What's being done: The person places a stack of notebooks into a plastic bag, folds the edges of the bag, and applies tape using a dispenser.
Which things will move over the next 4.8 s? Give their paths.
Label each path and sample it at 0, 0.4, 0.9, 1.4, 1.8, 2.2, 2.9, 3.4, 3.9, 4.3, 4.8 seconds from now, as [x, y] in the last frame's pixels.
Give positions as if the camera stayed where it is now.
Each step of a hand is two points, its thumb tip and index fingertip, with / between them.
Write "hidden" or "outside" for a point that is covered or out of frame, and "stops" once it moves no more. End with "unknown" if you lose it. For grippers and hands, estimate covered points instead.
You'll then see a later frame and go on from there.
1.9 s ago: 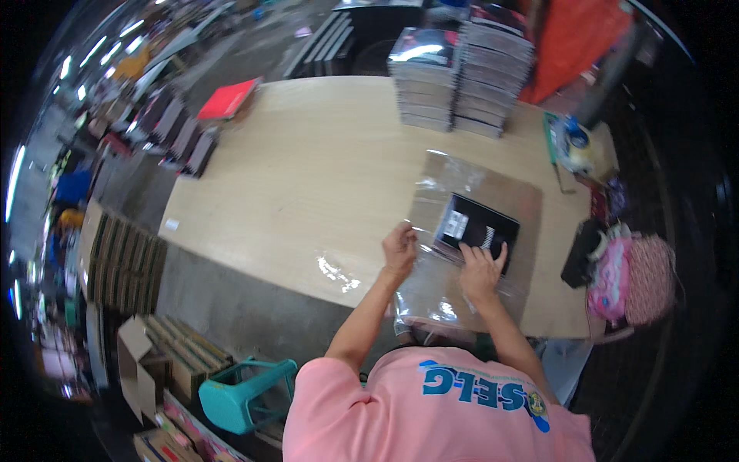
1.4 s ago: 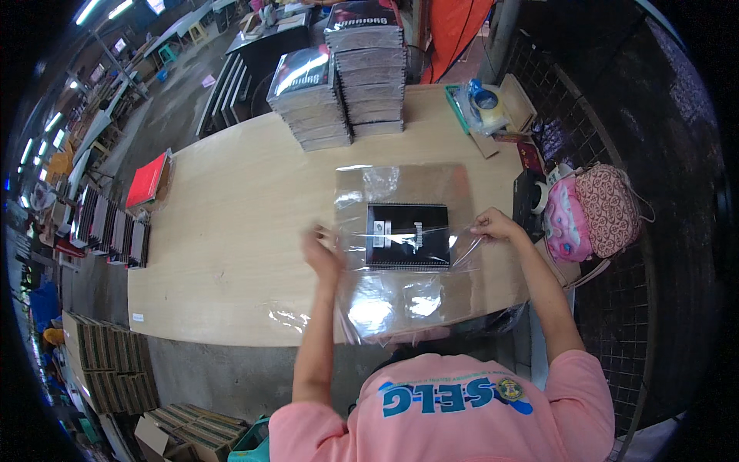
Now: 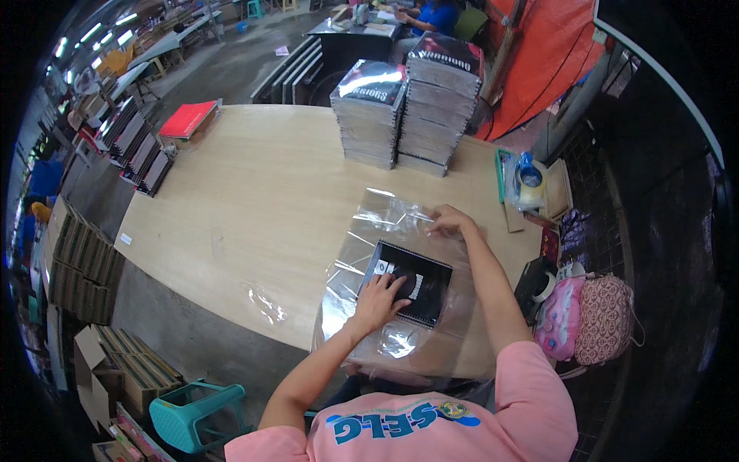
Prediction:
left hand: [411, 304]/[409, 278] [406, 289]/[403, 268] [410, 261]/[395, 263] [394, 257]/[398, 264] [406, 302]/[399, 282] [399, 321]/[410, 298] [377, 322]/[388, 298] [376, 312]/[391, 294] [375, 313]/[389, 293] [392, 323]/[401, 296] [390, 312]/[389, 307]
right hand: [433, 225]/[435, 220] [428, 228]/[429, 229] [425, 248]/[421, 242] [469, 296]/[472, 279] [413, 275]/[410, 264] [407, 286]/[405, 284] [395, 311]/[400, 290] [534, 320]/[536, 322] [505, 318]/[502, 316] [405, 305]/[443, 273] [400, 269]/[417, 248]

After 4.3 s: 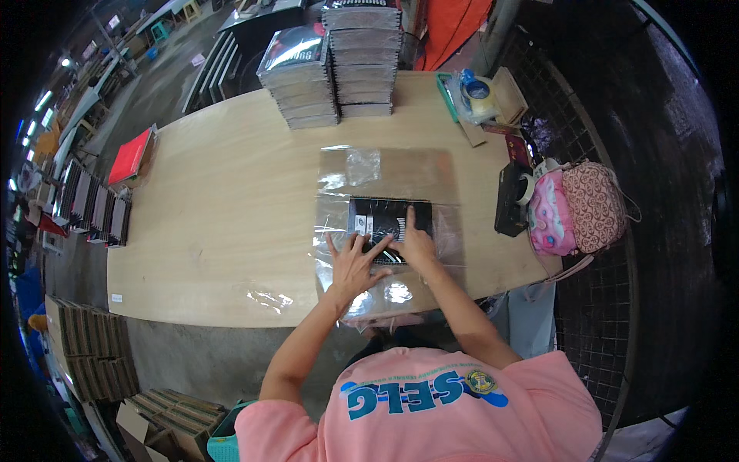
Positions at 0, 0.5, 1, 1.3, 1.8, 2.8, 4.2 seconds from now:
stack of black spiral notebooks: [390, 231] [391, 232] [409, 244] [410, 248] [411, 243] [409, 245] [411, 237]
clear plastic wrapping sheet: [388, 233] [387, 234] [405, 246] [404, 247] [414, 239] [410, 250] [410, 244]
left hand: [387, 269]/[387, 240] [382, 260]/[380, 256] [388, 275]/[349, 239] [351, 246]/[360, 225] [395, 279]/[376, 251] [402, 294]/[401, 245] [394, 291]/[407, 246]
right hand: [394, 248]/[418, 204] [375, 215]/[384, 191] [422, 255]/[445, 217] [420, 278]/[419, 244] [454, 195]/[460, 177] [485, 288]/[471, 271] [495, 192]/[499, 189]

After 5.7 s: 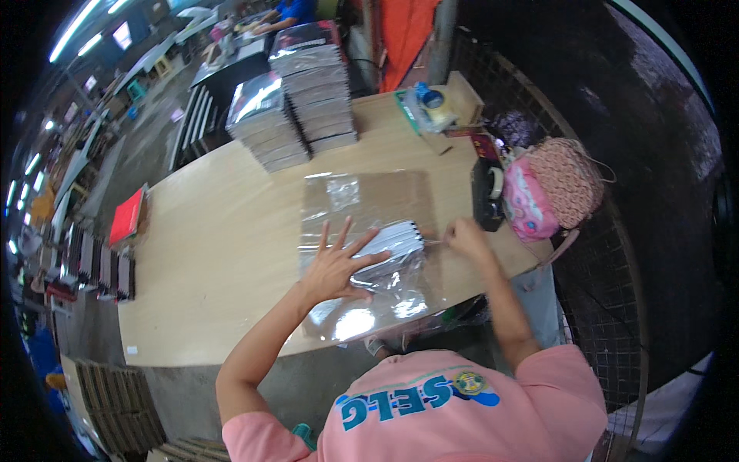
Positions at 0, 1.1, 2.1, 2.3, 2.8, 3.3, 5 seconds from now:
stack of black spiral notebooks: [385, 249] [377, 261] [392, 251] [388, 251] [391, 250] [398, 246] [377, 266]
left hand: [371, 306]/[385, 255] [366, 214]/[352, 186] [374, 255]/[373, 249] [372, 259]/[375, 259] [381, 268]/[383, 234] [386, 268]/[385, 231] [366, 296]/[354, 253]
right hand: [438, 235]/[444, 236] [429, 242]/[431, 215] [405, 234]/[393, 213] [406, 260]/[396, 252] [414, 280]/[398, 270] [501, 196]/[501, 200] [426, 283]/[422, 232]

